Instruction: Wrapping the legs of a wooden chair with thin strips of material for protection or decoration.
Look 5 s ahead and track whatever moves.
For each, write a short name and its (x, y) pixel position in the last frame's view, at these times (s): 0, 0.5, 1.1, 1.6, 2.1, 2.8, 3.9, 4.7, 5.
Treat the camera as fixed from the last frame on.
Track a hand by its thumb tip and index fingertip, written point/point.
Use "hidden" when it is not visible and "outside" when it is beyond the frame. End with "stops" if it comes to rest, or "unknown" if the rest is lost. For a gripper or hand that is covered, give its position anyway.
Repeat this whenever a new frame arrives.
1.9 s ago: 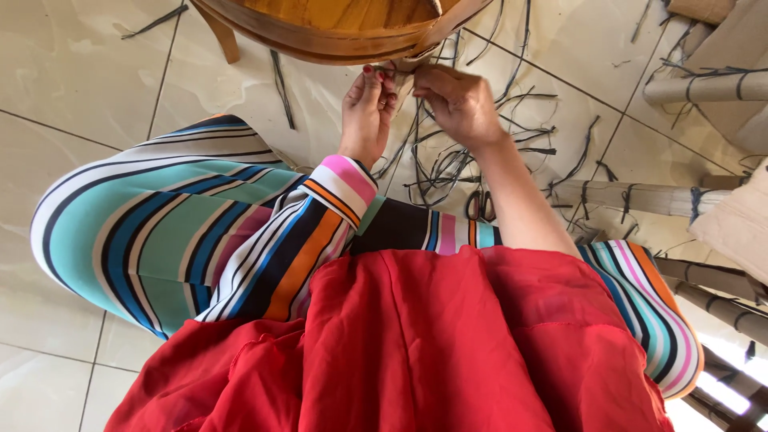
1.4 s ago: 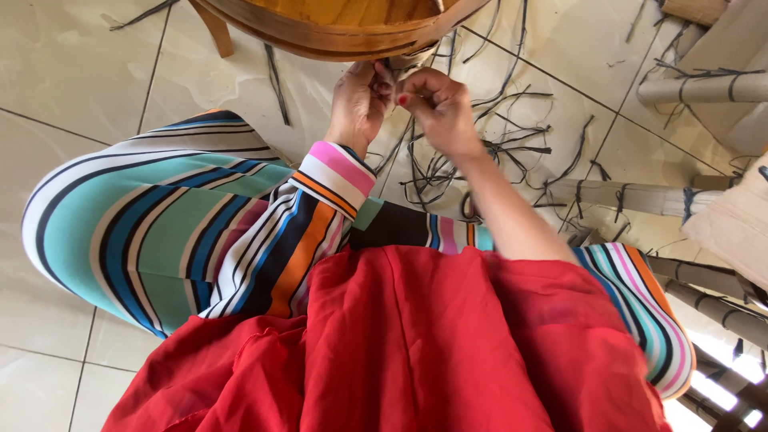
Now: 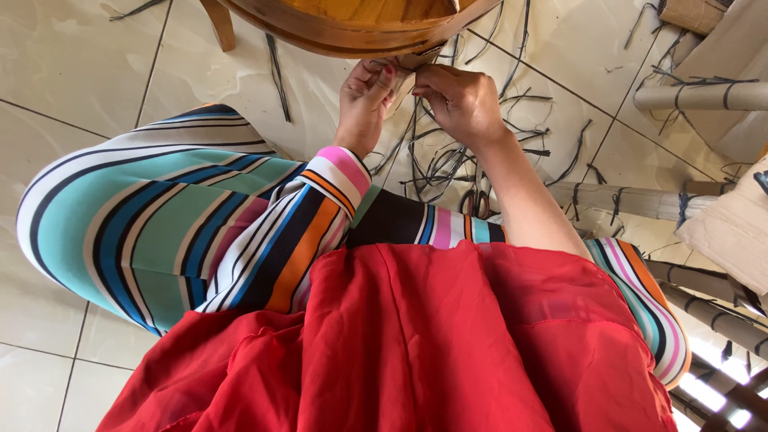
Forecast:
thin black tying strip: (404, 71) (410, 71) (396, 76) (400, 72) (400, 68) (401, 72) (414, 67) (423, 79) (433, 94)
left hand: (390, 73)/(389, 67) (402, 77)/(398, 66) (399, 85)/(401, 69) (397, 80)/(400, 74) (397, 85)/(393, 75) (394, 86)/(358, 54) (392, 66)/(384, 61) (411, 76)/(405, 59) (400, 111)/(394, 92)
right hand: (427, 86)/(421, 84) (426, 98)/(418, 94) (393, 87)/(401, 81) (408, 82)/(405, 78) (411, 78)/(405, 72) (412, 81)/(408, 74) (432, 75)/(443, 69) (447, 165)/(444, 165) (419, 181)/(419, 160)

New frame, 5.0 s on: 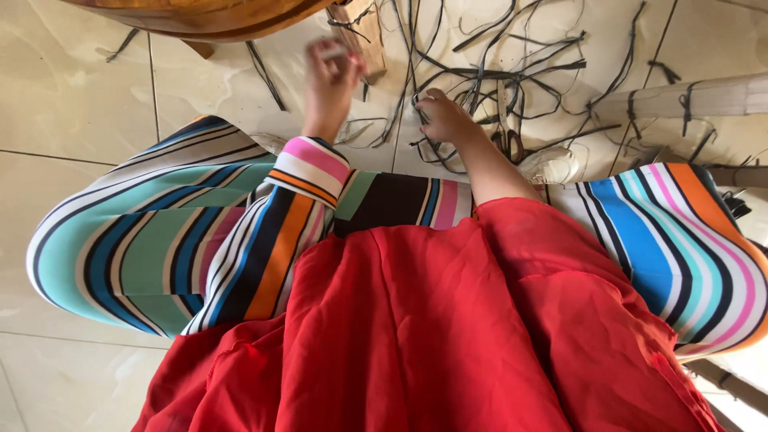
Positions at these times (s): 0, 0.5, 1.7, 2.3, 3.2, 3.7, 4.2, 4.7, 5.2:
thin black tying strip: hidden hidden hidden hidden (404, 110) (396, 104) (389, 60) (359, 18) (332, 39)
left hand: (354, 63)/(340, 44) (391, 168)/(374, 157) (409, 167)/(406, 151) (414, 161)/(414, 148) (399, 87)/(397, 92) (390, 104)/(391, 95) (347, 92)/(349, 86) (289, 36)/(273, 22) (304, 38)/(309, 33)
right hand: (426, 127)/(420, 104) (471, 91)/(458, 74) (438, 60)/(472, 42) (431, 21)/(456, 3) (422, 107)/(417, 111) (404, 104)/(396, 99) (415, 25)/(407, 24) outside outside

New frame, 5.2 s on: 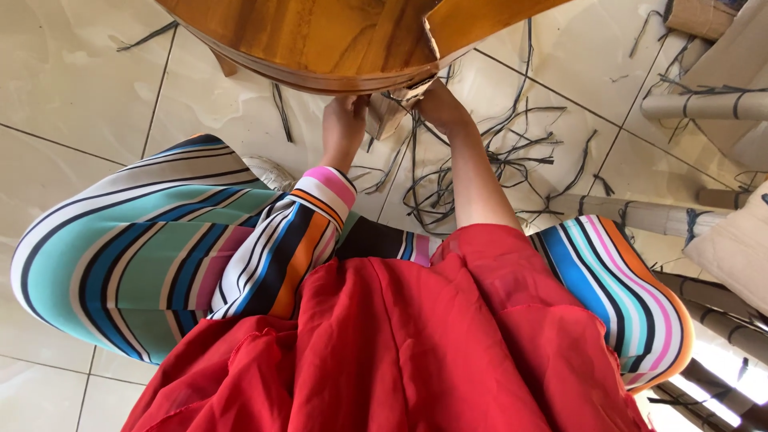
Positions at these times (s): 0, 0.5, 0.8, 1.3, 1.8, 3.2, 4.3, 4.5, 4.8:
thin black tying strip: (386, 110) (392, 114) (394, 120) (392, 123) (384, 124) (385, 124) (371, 116) (364, 114) (371, 116)
left hand: (361, 102)/(365, 97) (370, 118)/(368, 112) (377, 130)/(372, 125) (377, 133)/(375, 129) (387, 125)/(385, 122) (377, 130)/(373, 128) (343, 100)/(349, 95) (342, 99)/(345, 97) (347, 105)/(349, 102)
right hand: (420, 80)/(413, 79) (412, 101)/(409, 99) (408, 110)/(409, 103) (398, 128)/(402, 118) (384, 133)/(395, 123) (394, 125)/(394, 116) (380, 135)/(385, 138) (364, 138)/(362, 134) (370, 142)/(371, 138)

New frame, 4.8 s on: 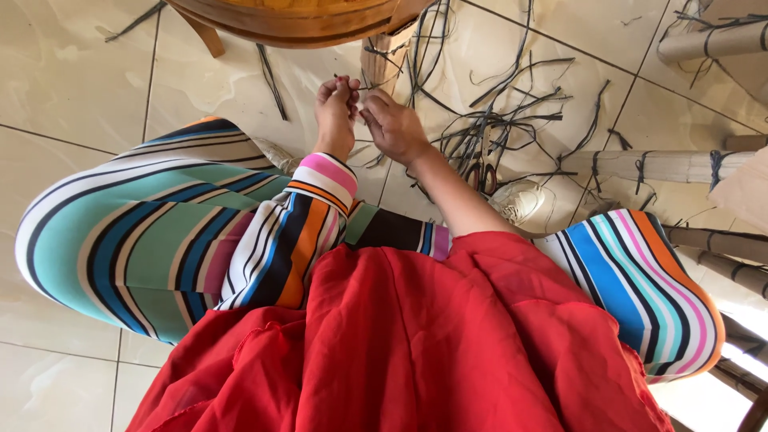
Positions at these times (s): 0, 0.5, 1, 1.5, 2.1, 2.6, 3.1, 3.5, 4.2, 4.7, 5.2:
thin black tying strip: (364, 88) (372, 91) (376, 89) (380, 85) (372, 92) (373, 89) (368, 86) (365, 91) (369, 92) stops
left hand: (341, 81)/(342, 78) (363, 97)/(367, 92) (372, 92)/(371, 90) (374, 87)/(372, 87) (367, 86)/(370, 86) (367, 91)/(371, 88) (367, 92)/(369, 89) (363, 96)/(364, 96) (364, 92)/(368, 92) (367, 101)/(372, 99) (365, 97)/(373, 99)
right hand: (364, 110)/(364, 106) (387, 96)/(389, 95) (383, 93)/(387, 98) (392, 81)/(390, 84) (389, 88)/(383, 93) (380, 92)/(377, 86) (377, 91)/(379, 87) (372, 91)/(372, 90) (379, 90)/(382, 90) (382, 97)/(381, 100) (378, 99)/(379, 103)

